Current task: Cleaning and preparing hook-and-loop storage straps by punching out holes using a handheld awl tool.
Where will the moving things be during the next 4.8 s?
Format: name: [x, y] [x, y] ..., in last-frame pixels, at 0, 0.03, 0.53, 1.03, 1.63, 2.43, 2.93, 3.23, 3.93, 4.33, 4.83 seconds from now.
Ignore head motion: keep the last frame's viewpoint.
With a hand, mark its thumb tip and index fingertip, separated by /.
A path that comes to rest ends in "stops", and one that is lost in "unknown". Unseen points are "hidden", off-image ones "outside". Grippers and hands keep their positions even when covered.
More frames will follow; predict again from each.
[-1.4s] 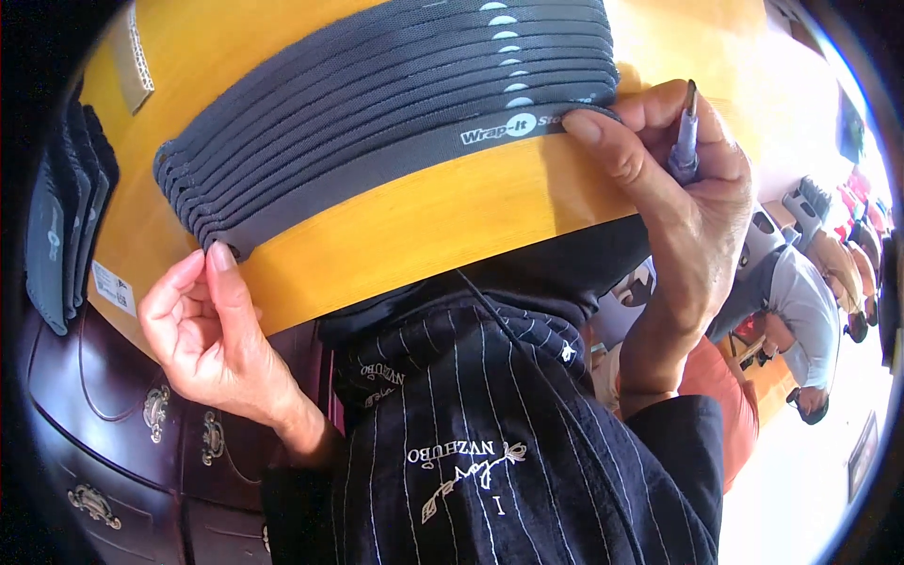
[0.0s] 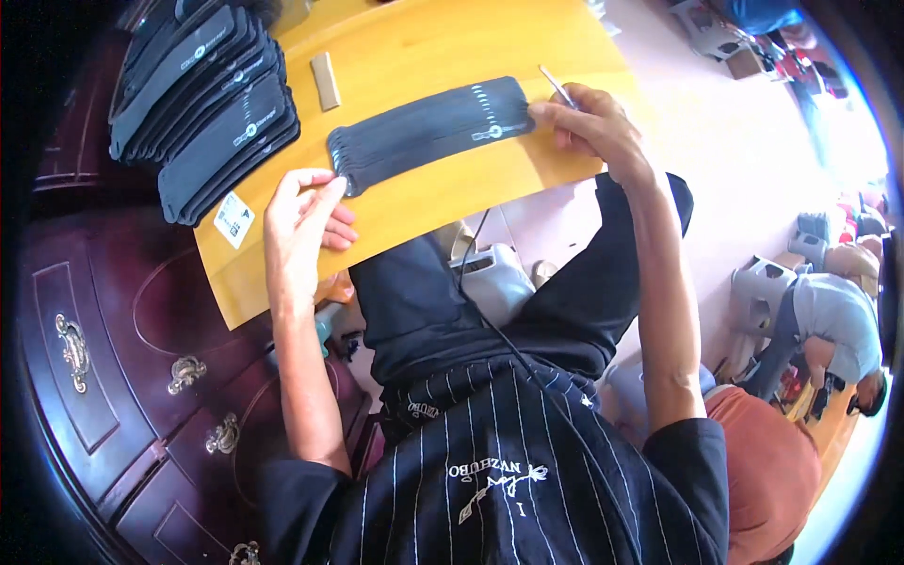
fanned bundle of dark gray straps: [431, 130] [441, 126] [441, 126] [441, 126] [441, 126] [441, 126] [441, 126] [433, 126] [373, 188] [473, 202] [513, 187]
small handheld awl: [562, 92] [577, 89] [530, 84] [576, 65] [597, 97] [561, 86] [523, 82] [520, 97] [509, 324] [577, 250] [632, 184]
left hand: [339, 177]/[333, 178] [335, 176]/[330, 176] [434, 184]/[427, 122] [440, 160]/[431, 91] [572, 110]/[557, 62] [394, 165]/[362, 107] [460, 147]/[440, 80] [387, 129]/[375, 89] [288, 213]/[295, 170] [354, 190]/[383, 183] [360, 190]/[381, 168]
right hand: [543, 114]/[556, 123] [551, 112]/[561, 125] [506, 89]/[516, 124] [554, 65]/[554, 103] [578, 86]/[583, 103] [542, 84]/[559, 94] [491, 95]/[520, 98] [498, 101]/[516, 94] [501, 270]/[477, 230] [649, 205]/[661, 198] [627, 169]/[621, 163]

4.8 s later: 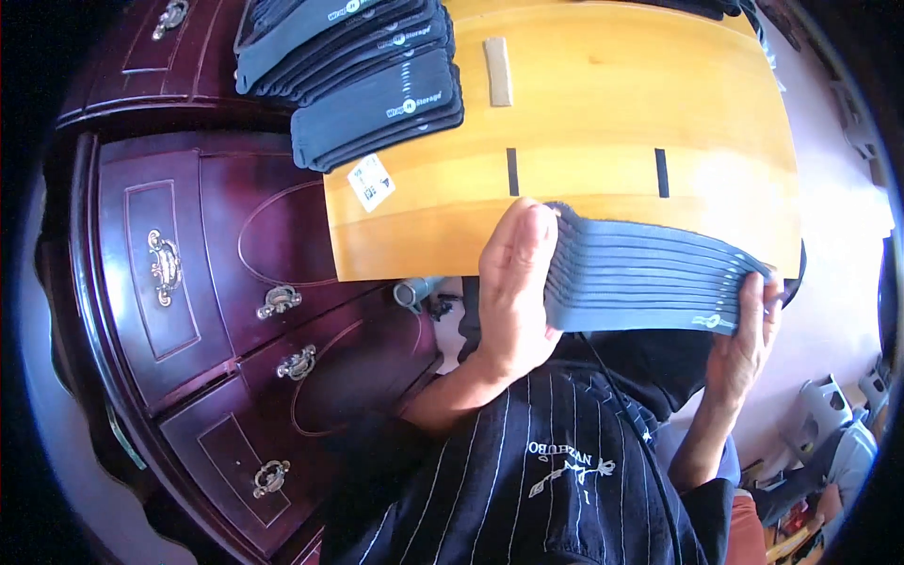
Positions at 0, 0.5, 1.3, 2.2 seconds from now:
fanned bundle of dark gray straps: [653, 278] [659, 198] [636, 100] [593, 95]
small handheld awl: [752, 302] [794, 262] [775, 126] [737, 98]
left hand: [508, 219]/[533, 199] [484, 152]/[526, 156] [517, 153]/[511, 116] [517, 153]/[480, 100]
right hand: [754, 274]/[751, 265] [771, 233]/[765, 217] [747, 116]/[744, 121] [707, 90]/[705, 99]

